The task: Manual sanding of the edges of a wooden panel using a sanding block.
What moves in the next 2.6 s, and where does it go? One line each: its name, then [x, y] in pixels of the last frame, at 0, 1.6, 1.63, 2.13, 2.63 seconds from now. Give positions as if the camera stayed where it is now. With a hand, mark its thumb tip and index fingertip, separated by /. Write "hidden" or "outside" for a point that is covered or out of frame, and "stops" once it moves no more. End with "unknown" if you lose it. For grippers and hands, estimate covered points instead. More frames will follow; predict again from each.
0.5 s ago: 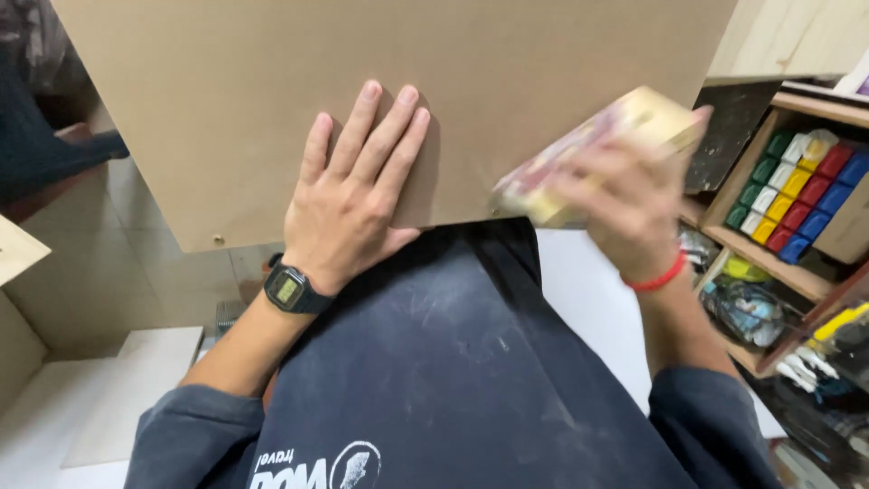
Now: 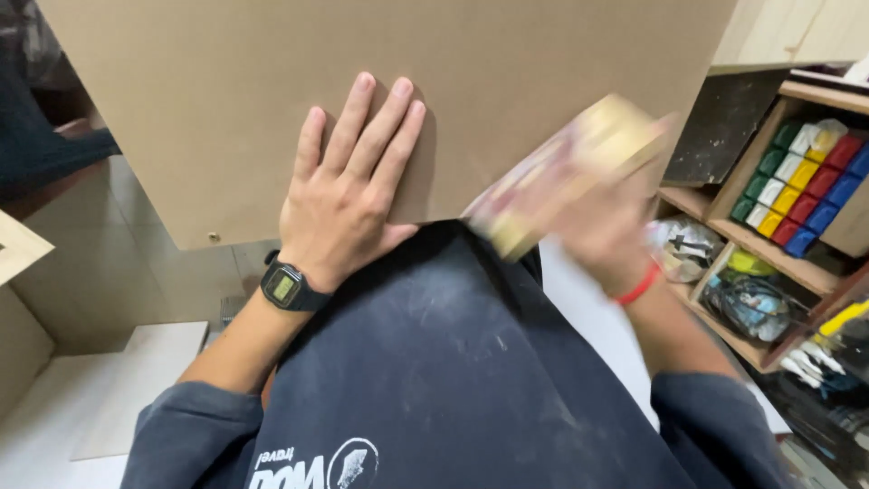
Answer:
wooden sanding block with reddish sandpaper: [568, 174] [710, 163] [689, 171] [608, 204] [694, 185]
left hand: [433, 203]/[417, 105] [505, 305]/[507, 278] [500, 295]/[496, 269] [486, 276]/[518, 243] [409, 254]/[421, 212]
right hand: [535, 192]/[531, 191] [685, 159]/[751, 152] [665, 174]/[732, 158] [605, 209]/[661, 172] [697, 170]/[716, 177]

